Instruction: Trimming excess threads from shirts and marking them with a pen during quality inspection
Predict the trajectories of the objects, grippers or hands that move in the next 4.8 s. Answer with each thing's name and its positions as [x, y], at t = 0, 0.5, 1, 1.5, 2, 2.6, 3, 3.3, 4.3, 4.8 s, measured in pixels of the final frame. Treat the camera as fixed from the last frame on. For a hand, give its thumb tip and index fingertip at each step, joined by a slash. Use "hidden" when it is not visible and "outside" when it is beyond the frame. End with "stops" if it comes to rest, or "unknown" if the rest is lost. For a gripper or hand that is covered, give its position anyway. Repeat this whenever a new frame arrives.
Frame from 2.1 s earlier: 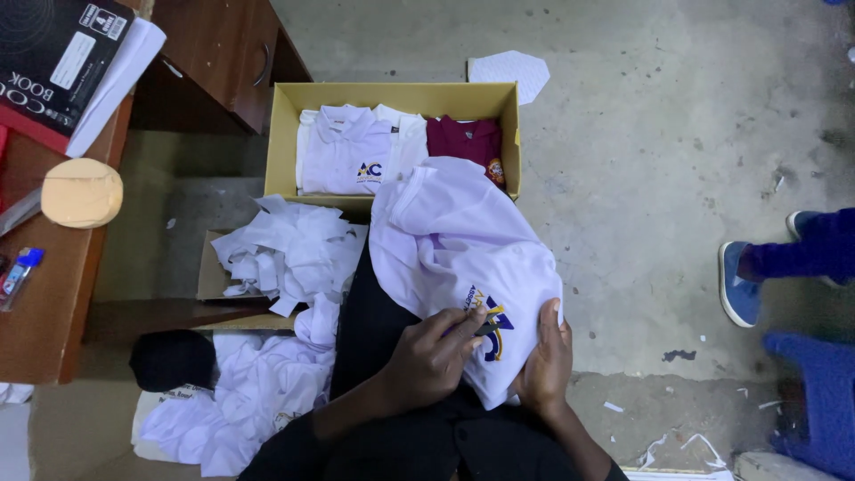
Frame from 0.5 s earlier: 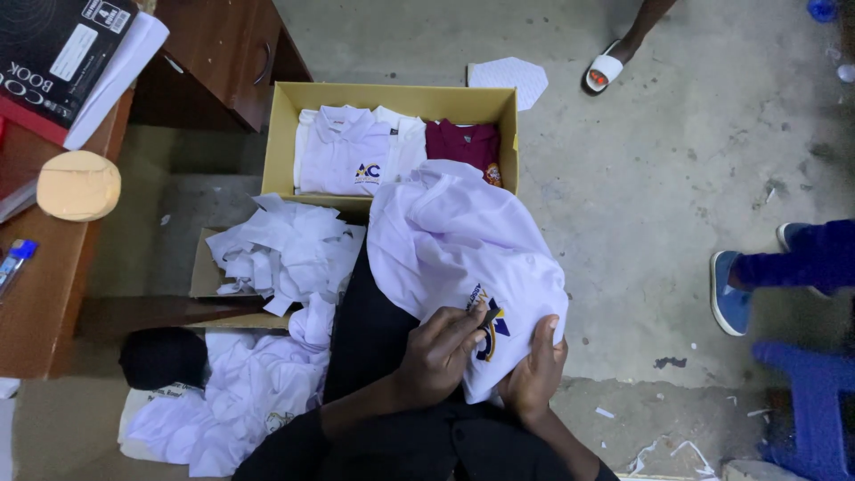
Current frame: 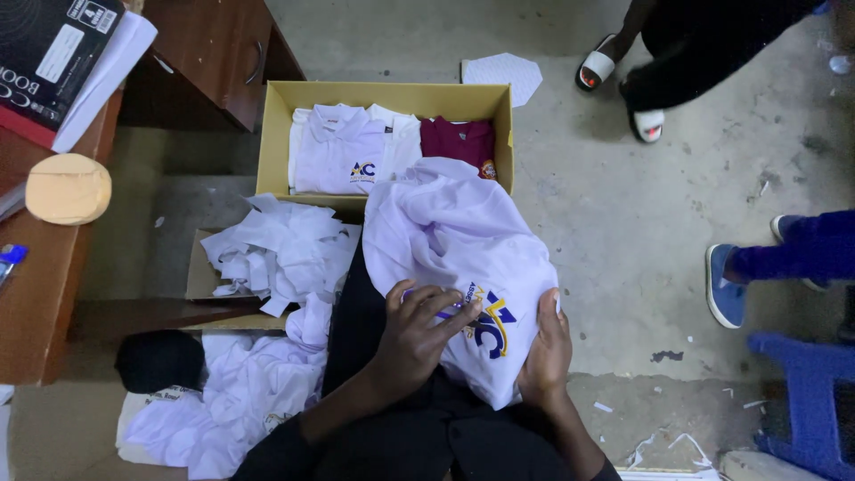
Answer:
left hand: [452, 319]/[478, 307] [452, 313]/[479, 309] [452, 311]/[472, 307] [466, 307]/[481, 301] [466, 324]/[480, 304] [455, 329]/[468, 309] [463, 331]/[475, 309] [454, 328]/[464, 309] [450, 317]/[463, 305] [450, 318]/[460, 297]
right hand: [554, 288]/[521, 277] [545, 285]/[516, 278] [515, 292]/[505, 277] [517, 302]/[505, 273] [532, 303]/[508, 306] [524, 306]/[501, 295] [514, 306]/[498, 294] [524, 304]/[503, 289] [518, 304]/[493, 291] [518, 308]/[489, 295]

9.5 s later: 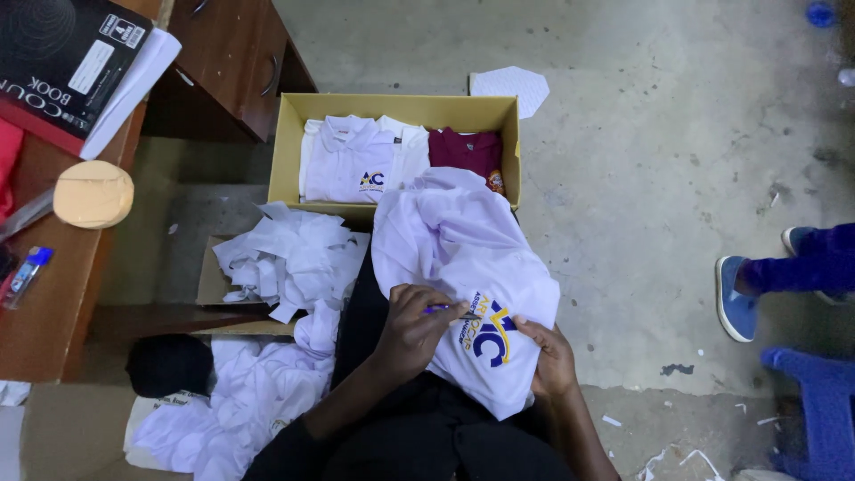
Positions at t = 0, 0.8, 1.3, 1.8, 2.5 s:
white polo shirt with AC logo: [469, 277] [469, 289] [456, 287] [443, 288] [443, 268]
purple thread snips: [448, 310] [323, 267] [256, 243] [30, 292] [25, 311]
left hand: [447, 314]/[465, 302] [409, 247]/[398, 209] [284, 237]/[257, 231] [53, 285]/[12, 282] [454, 319]/[440, 337]
right hand: [514, 321]/[499, 296] [513, 298]/[487, 286] [487, 330]/[494, 307] [455, 339]/[454, 296] [503, 313]/[494, 305]

